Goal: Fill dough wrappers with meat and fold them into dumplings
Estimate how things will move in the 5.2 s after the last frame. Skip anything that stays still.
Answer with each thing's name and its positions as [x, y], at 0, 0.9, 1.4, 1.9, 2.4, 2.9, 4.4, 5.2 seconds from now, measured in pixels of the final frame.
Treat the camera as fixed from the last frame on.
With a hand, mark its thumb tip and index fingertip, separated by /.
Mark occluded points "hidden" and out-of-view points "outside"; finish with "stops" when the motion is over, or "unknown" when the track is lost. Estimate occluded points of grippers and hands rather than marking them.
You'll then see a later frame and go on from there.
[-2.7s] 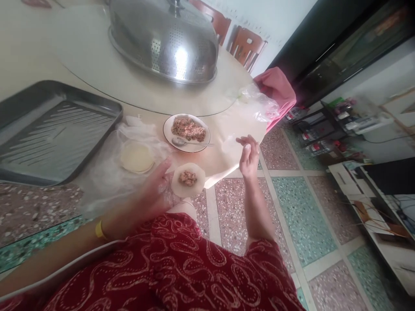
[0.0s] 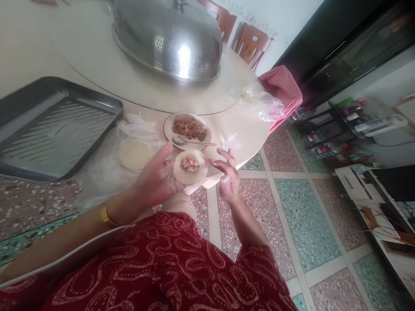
meat-filled dumpling wrapper: [190, 167] [186, 163] [190, 162] [188, 160] [179, 158] [180, 159] stops
left hand: [174, 143]/[204, 147] [176, 142]/[197, 137] [176, 143]/[199, 141] [175, 145]/[194, 146] [162, 140]/[182, 142] [160, 138]/[186, 140] [155, 133]/[192, 140] [157, 134]/[194, 142]
right hand: [225, 181]/[210, 167] [246, 157]/[239, 144] [244, 146]/[235, 142] [180, 188]/[173, 162] [173, 203]/[162, 177] [183, 206]/[170, 183] [191, 207]/[187, 182] [222, 184]/[213, 168]

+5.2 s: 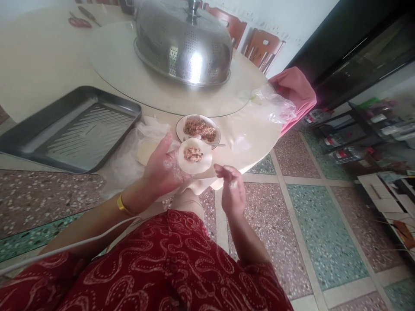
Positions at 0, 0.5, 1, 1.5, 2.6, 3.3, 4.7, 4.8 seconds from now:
meat-filled dumpling wrapper: [194, 155] [194, 159] [202, 168] [199, 172] [195, 177] [202, 174] [182, 173] [181, 173]
left hand: [172, 133]/[205, 141] [176, 133]/[206, 143] [190, 141]/[219, 151] [195, 150]/[215, 158] [204, 175]/[205, 183] [199, 167]/[208, 164] [176, 170]/[177, 171] [175, 170]/[177, 167]
right hand: [230, 181]/[222, 165] [207, 191]/[202, 174] [219, 173]/[220, 164] [206, 182]/[204, 184] [195, 189]/[191, 189] [200, 174]/[203, 163] [188, 171]/[183, 168] [187, 170]/[183, 168]

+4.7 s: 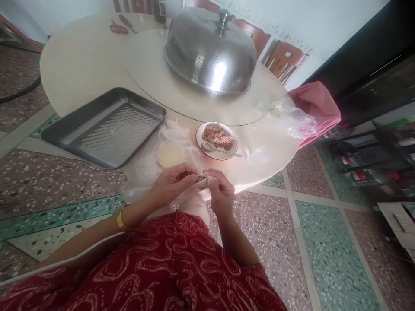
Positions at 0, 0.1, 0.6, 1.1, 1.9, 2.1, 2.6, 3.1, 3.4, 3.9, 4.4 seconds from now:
meat-filled dumpling wrapper: [202, 181] [202, 180] [198, 181] [199, 178] [191, 183] [191, 182] [193, 182] [191, 180] [192, 176] [191, 176] [190, 188]
left hand: [197, 177]/[197, 177] [197, 177]/[198, 174] [193, 176]/[191, 180] [193, 177]/[202, 180] [186, 176]/[186, 181] [188, 178]/[187, 183] [187, 181]/[191, 187] [188, 181]/[186, 180] [190, 179]/[190, 172] [186, 173]/[191, 169] [181, 178]/[184, 169]
right hand: [208, 179]/[204, 176] [208, 178]/[204, 175] [198, 184]/[195, 183] [200, 181]/[197, 168] [195, 185]/[191, 183] [194, 187]/[189, 186] [194, 185]/[190, 175] [198, 180]/[196, 178] [199, 178]/[196, 175] [204, 173]/[194, 165] [210, 183]/[206, 166]

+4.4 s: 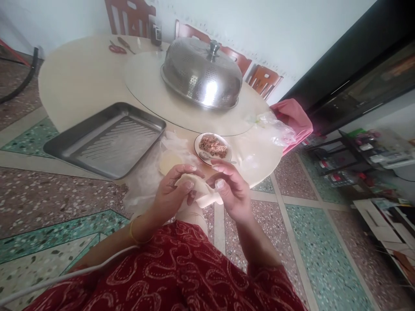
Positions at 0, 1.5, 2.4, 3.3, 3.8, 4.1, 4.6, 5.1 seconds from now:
meat-filled dumpling wrapper: [200, 189] [206, 188] [208, 187] [204, 187] [203, 187] [202, 189] [211, 189] [209, 189]
left hand: [191, 181]/[192, 174] [201, 186]/[203, 187] [206, 188]/[205, 186] [205, 192]/[203, 181] [206, 190]/[207, 178] [209, 191]/[208, 181] [208, 190]/[210, 186] [209, 192]/[210, 190]
right hand: [217, 184]/[213, 170] [216, 184]/[211, 185] [216, 185]/[212, 185] [210, 184]/[205, 186] [211, 188]/[206, 185] [211, 192]/[205, 191] [219, 193]/[216, 189] [217, 185]/[216, 192]

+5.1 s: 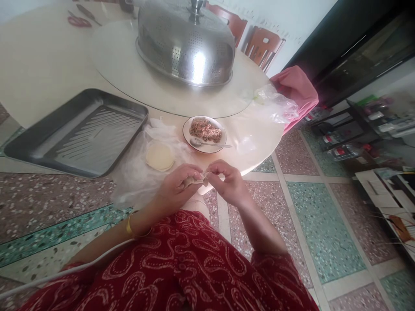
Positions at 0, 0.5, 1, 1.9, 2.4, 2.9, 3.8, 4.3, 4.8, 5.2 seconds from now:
meat-filled dumpling wrapper: [198, 180] [198, 176] [200, 175] [197, 180] [198, 181] [201, 180] [216, 192] [220, 194] stops
left hand: [198, 183]/[199, 181] [198, 180]/[192, 178] [198, 177]/[199, 174] [201, 184]/[198, 178] [199, 182]/[200, 179] [203, 181]/[203, 178] [219, 195]/[219, 193] [221, 190]/[220, 194] [227, 196]/[222, 201] [225, 200]/[219, 204]
right hand: [207, 175]/[206, 182] [207, 173]/[201, 176] [210, 177]/[208, 177] [208, 181]/[199, 180] [206, 185]/[208, 177] [211, 183]/[210, 179] [226, 168]/[212, 163] [225, 171]/[214, 168] [225, 171]/[215, 170] [223, 172]/[215, 172]

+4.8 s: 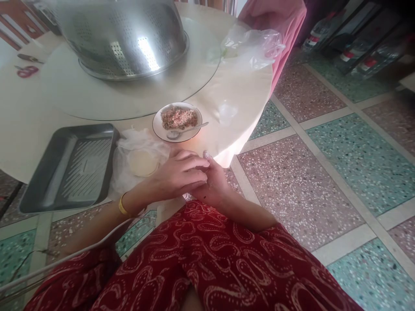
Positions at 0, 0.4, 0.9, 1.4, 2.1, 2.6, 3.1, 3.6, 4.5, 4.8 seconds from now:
left hand: [204, 180]/[204, 185] [206, 183]/[203, 189] [202, 180]/[204, 181] [206, 185]/[208, 183] [206, 187]/[209, 184] [201, 181]/[202, 177] [199, 180]/[197, 175] [198, 181]/[196, 177] [201, 184]/[202, 180] [195, 178]/[192, 180]
right hand: [203, 152]/[185, 158] [203, 155]/[188, 159] [208, 152]/[189, 156] [205, 157]/[191, 161] [205, 155]/[187, 161] [206, 155]/[183, 157] [210, 155]/[188, 152] [212, 155]/[193, 152] [210, 157]/[190, 154] [211, 157]/[195, 152]

